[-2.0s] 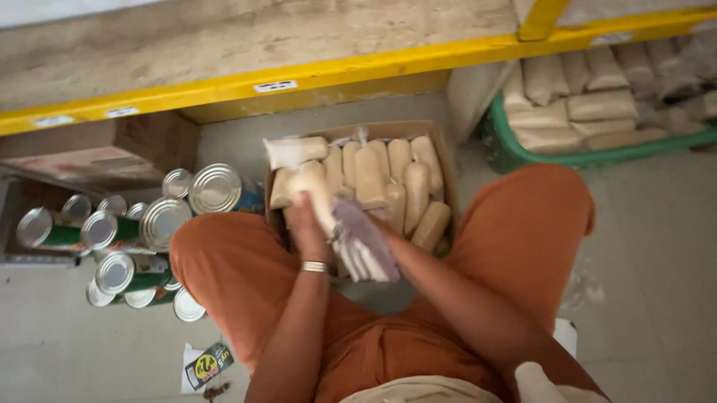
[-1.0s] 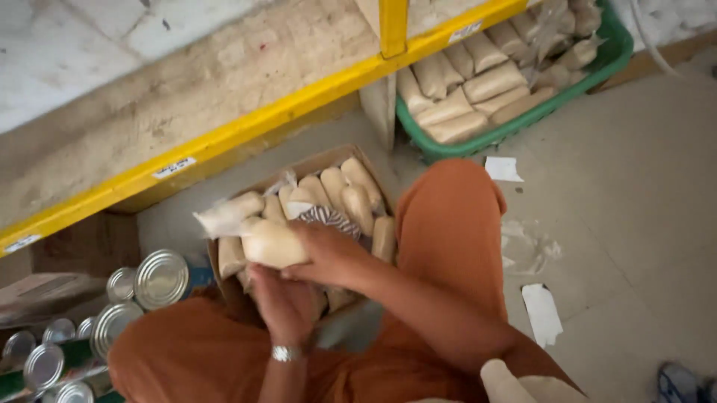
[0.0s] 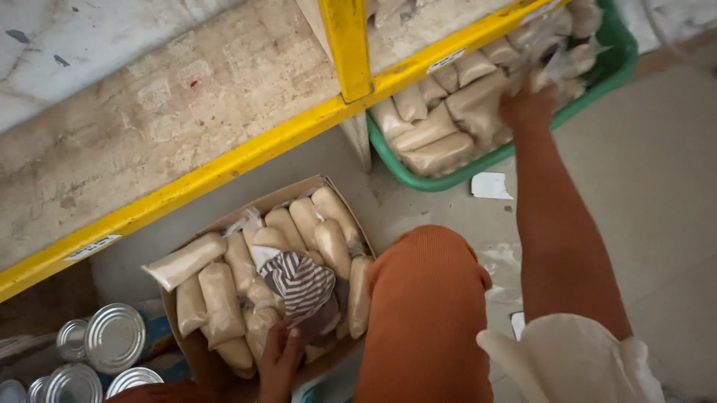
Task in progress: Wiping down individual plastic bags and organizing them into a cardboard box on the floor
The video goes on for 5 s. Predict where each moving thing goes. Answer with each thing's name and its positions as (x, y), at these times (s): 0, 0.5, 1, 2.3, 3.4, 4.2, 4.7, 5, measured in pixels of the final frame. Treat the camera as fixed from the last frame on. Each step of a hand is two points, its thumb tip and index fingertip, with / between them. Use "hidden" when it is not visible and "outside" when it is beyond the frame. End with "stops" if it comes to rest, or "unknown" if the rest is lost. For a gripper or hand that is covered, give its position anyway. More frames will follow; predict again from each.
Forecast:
purple and white striped cloth: (300, 285) (300, 285) (300, 285) (263, 351) (271, 368) (297, 306) (271, 369) (275, 346)
plastic bag of tan sugar: (493, 112) (509, 132) stops
plastic bag of tan sugar: hidden hidden hidden (288, 375) (240, 348) (293, 369) (229, 339) (235, 359)
left hand: (295, 335)/(293, 320) (302, 327)/(301, 317) (250, 322)/(243, 312) (239, 346)/(271, 326) (201, 344)/(225, 328) (260, 344)/(281, 325) (174, 347)/(207, 316) (187, 362)/(214, 332)
right hand: (507, 91)/(533, 72) (455, 142)/(477, 131) (285, 295)/(274, 240) (239, 354)/(235, 332) (246, 360)/(257, 344) (261, 305)/(289, 287) (245, 353)/(257, 349) (274, 315)/(248, 303)

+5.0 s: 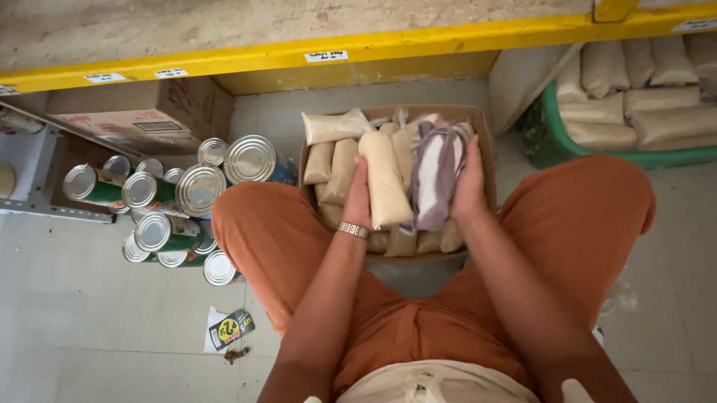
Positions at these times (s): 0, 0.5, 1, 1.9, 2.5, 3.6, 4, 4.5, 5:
purple and white striped cloth: (437, 175) (432, 182) (400, 197) (423, 194) (445, 169) (395, 199) (402, 202) stops
plastic bag of tan sugar: (384, 179) (411, 206) (369, 166) (400, 183) (372, 168) (333, 162) (501, 128) (699, 115) hidden
left hand: (362, 154)/(366, 157) (397, 176)/(397, 174) (365, 150)/(351, 157) (400, 167)/(386, 167) (339, 149)/(368, 143) (313, 134)/(312, 140) (425, 118)/(426, 109) outside outside
right hand: (465, 138)/(430, 130) (419, 140)/(413, 144) (400, 187)/(407, 171) (397, 186)/(412, 184) (396, 186)/(409, 169) (404, 199)/(421, 169) (499, 152)/(519, 107) (692, 120)/outside (658, 35)/(680, 8)

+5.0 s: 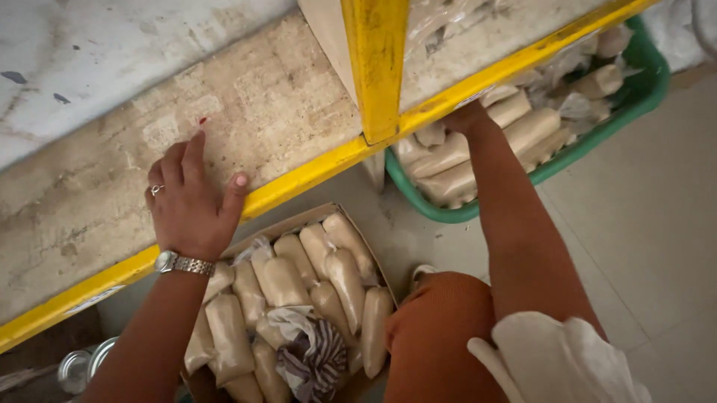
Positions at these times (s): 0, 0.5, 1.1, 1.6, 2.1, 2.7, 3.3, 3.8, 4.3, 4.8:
purple and white striped cloth: (310, 353) (310, 353) (310, 353) (310, 353) (314, 382) (348, 261) outside (244, 374) (293, 307) (300, 368)
plastic bag of tan sugar: (285, 282) (285, 282) (285, 282) (285, 282) (285, 282) (285, 276) (250, 346) (258, 371) outside outside
left hand: (247, 178)/(202, 134) (246, 168)/(209, 133) (246, 168)/(210, 142) (256, 174)/(219, 146) (279, 284)/(261, 249) (313, 291)/(273, 275) (239, 379)/(270, 360) (263, 378)/(265, 358) (267, 391)/(287, 364) outside/(262, 384)
right hand: (458, 111)/(464, 79) (439, 132)/(433, 95) (429, 145)/(428, 118) (402, 187)/(407, 166) (299, 393)/(276, 341) (330, 270)/(321, 248) outside outside/(241, 384) (283, 325)/(297, 306) (262, 377)/(269, 363)

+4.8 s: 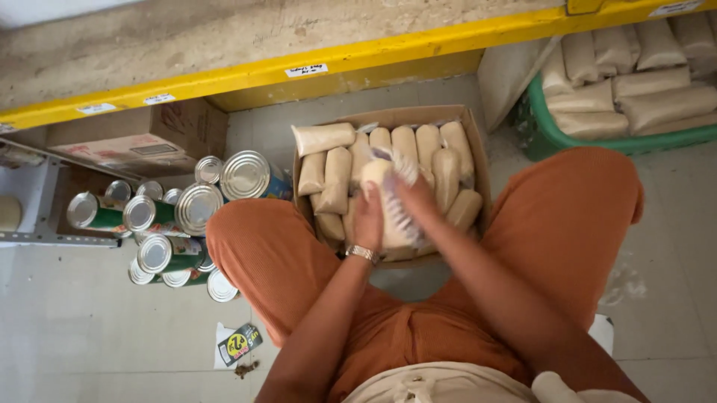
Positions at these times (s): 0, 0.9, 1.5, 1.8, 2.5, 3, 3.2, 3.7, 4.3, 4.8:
purple and white striped cloth: (403, 199) (414, 185) (423, 171) (409, 211) (385, 191) (395, 182) (415, 191) (415, 129) (407, 197) (391, 212)
plastic bag of tan sugar: (387, 204) (396, 215) (378, 201) (400, 224) (377, 207) (365, 189) (393, 208) (390, 186) (367, 177) (351, 178)
left hand: (369, 182)/(377, 191) (381, 184)/(395, 187) (348, 171)/(365, 178) (379, 182)/(392, 184) (351, 179)/(379, 182) (353, 172)/(367, 173) (384, 172)/(393, 175) (399, 202)/(384, 181) (381, 179)/(358, 170) (345, 162)/(338, 166)
right hand: (389, 177)/(391, 175) (392, 156)/(409, 159) (426, 155)/(422, 132) (388, 173)/(396, 146) (380, 187)/(389, 174) (361, 216)/(374, 163) (381, 166)/(394, 167) (405, 176)/(397, 139) (394, 196)/(393, 187) (368, 197)/(377, 177)

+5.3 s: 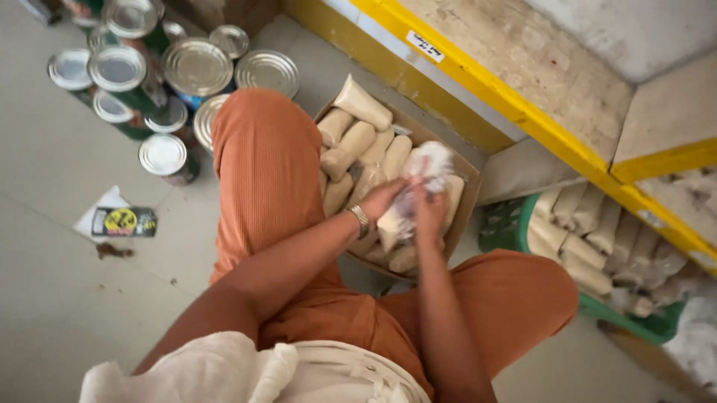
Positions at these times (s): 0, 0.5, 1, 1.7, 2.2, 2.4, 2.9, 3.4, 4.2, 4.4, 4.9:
purple and white striped cloth: (423, 179) (414, 215) (393, 219) (395, 242) (395, 242) (395, 242) (395, 242) (395, 242) (404, 225) (446, 219) (472, 191)
plastic bag of tan sugar: (397, 218) (410, 190) (396, 158) (460, 192) (651, 316) (628, 296) hidden hidden hidden hidden hidden
left hand: (404, 181)/(409, 183) (403, 166)/(411, 173) (397, 147)/(379, 149) (434, 175)/(435, 176) (575, 106)/(573, 66) (562, 115)/(566, 73) (547, 118)/(545, 80) (554, 112)/(552, 72) (352, 165)/(347, 143) (357, 157)/(352, 144) (375, 113)/(375, 97)
right hand: (412, 186)/(429, 175) (432, 180)/(432, 176) (414, 182)/(404, 186) (455, 213)/(478, 197) (652, 323)/(683, 338) (641, 300)/(648, 310) (601, 242)/(612, 236) (540, 213)/(536, 212) (414, 217)/(419, 201) (464, 213)/(471, 199) (489, 168)/(491, 179)

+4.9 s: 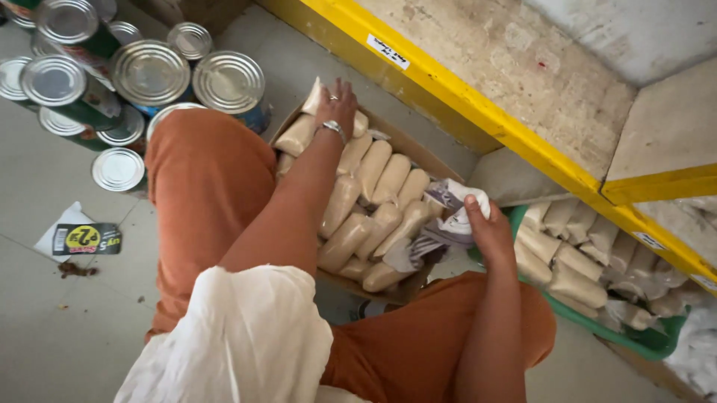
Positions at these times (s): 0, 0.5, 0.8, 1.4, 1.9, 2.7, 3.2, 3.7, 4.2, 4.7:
purple and white striped cloth: (446, 218) (428, 227) (421, 233) (547, 222) (341, 229) (392, 227) (398, 223) (377, 250) (392, 250) (344, 263)
plastic bag of tan sugar: (334, 110) (336, 117) (344, 117) (358, 216) (361, 238) (364, 272) (364, 278) (361, 244) (371, 238) (356, 199)
left hand: (348, 117)/(349, 98) (336, 107)/(337, 102) (344, 120)/(333, 118) (335, 181)/(368, 190) (376, 207)/(388, 204) (382, 229)/(388, 227) (369, 219)/(374, 231) (360, 201)/(371, 217) (395, 246)/(386, 234) (366, 203)/(364, 202)
right hand: (465, 197)/(469, 205) (434, 210)/(445, 208) (434, 221)/(441, 217) outside/(693, 185) (343, 234)/(350, 203) (403, 191)/(398, 192) (411, 197)/(419, 198) (376, 211)/(390, 210) (410, 196)/(418, 201) (358, 215)/(379, 186)

